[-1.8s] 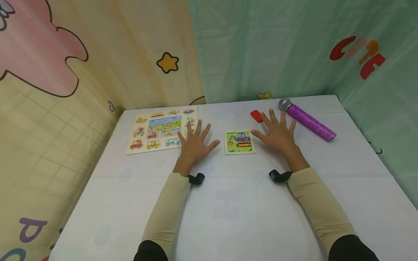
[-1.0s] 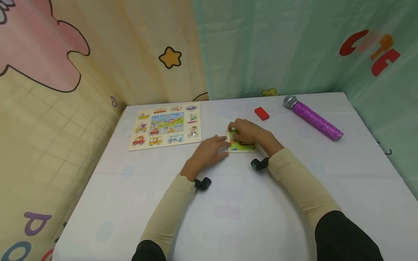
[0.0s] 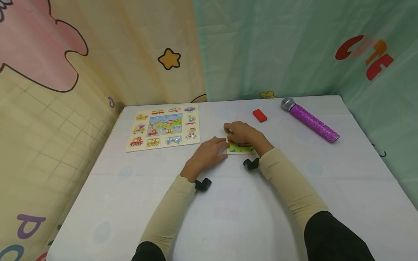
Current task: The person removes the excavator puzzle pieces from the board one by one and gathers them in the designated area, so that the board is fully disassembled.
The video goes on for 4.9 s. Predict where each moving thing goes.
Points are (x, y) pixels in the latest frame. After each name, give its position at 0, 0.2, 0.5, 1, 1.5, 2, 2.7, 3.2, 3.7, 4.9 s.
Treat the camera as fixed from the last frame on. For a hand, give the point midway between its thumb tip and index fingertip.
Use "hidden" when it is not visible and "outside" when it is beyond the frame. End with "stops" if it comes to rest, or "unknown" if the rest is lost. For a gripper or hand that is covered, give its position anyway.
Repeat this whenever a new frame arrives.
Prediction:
green corner jigsaw piece: hidden hidden hidden hidden hidden (232, 135) hidden hidden (234, 132) (274, 136)
right hand: (227, 136) (226, 135) (226, 135) (228, 134) (229, 133) (231, 135) (228, 135) (229, 134) (229, 133) (276, 133)

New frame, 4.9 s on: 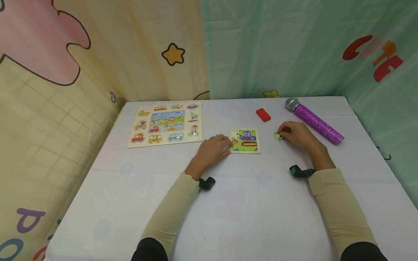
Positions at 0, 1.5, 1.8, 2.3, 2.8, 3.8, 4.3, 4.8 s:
green and purple edge jigsaw piece: (244, 133) (244, 133) (242, 133) (243, 132) (244, 132) (274, 128) (292, 135) (291, 135)
right hand: (280, 133) (239, 135) (237, 136) (236, 135) (241, 133) (277, 127) (296, 134) (296, 135)

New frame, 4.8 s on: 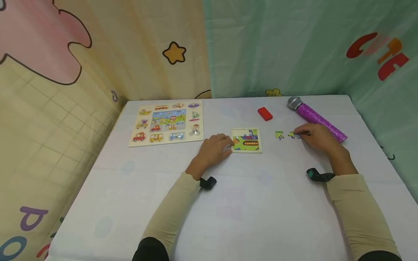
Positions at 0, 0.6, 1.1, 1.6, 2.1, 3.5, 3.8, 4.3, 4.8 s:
green corner jigsaw piece with purple patch: (253, 133) (253, 133) (253, 133) (254, 133) (254, 133) (289, 131) (309, 134) stops
right hand: (298, 135) (288, 127) (249, 130) (249, 132) (250, 132) (288, 124) (307, 127) (305, 130) (304, 129)

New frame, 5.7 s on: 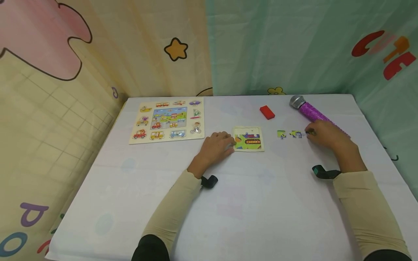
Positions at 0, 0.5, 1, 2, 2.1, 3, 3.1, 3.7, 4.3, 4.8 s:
jigsaw piece with orange excavator bucket: (239, 139) (239, 139) (239, 139) (240, 138) (240, 138) (257, 129) (269, 132) (286, 145) stops
right hand: (307, 134) (272, 127) (238, 138) (242, 137) (242, 138) (261, 130) (272, 131) (291, 145) stops

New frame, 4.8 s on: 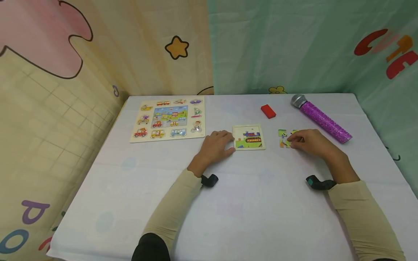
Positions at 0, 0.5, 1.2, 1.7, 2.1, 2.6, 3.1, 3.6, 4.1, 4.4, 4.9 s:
purple and red center jigsaw piece: (249, 137) (249, 137) (249, 137) (248, 137) (249, 136) (251, 136) (267, 126) (300, 143) stops
right hand: (290, 143) (290, 143) (247, 135) (245, 136) (246, 135) (249, 133) (269, 125) (304, 141) (302, 143) stops

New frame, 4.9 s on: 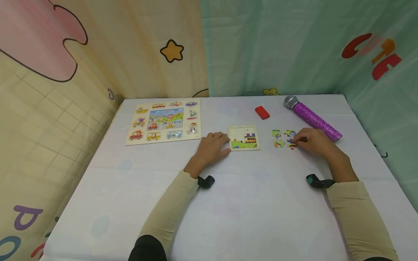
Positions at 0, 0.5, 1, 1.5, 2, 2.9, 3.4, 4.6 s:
jigsaw piece with excavator rear: (251, 138) (251, 138) (251, 138) (251, 138) (251, 138) (251, 137) (251, 136) (303, 140)
right hand: (294, 143) (295, 142) (294, 141) (293, 141) (259, 136) (253, 137) (253, 134) (307, 138)

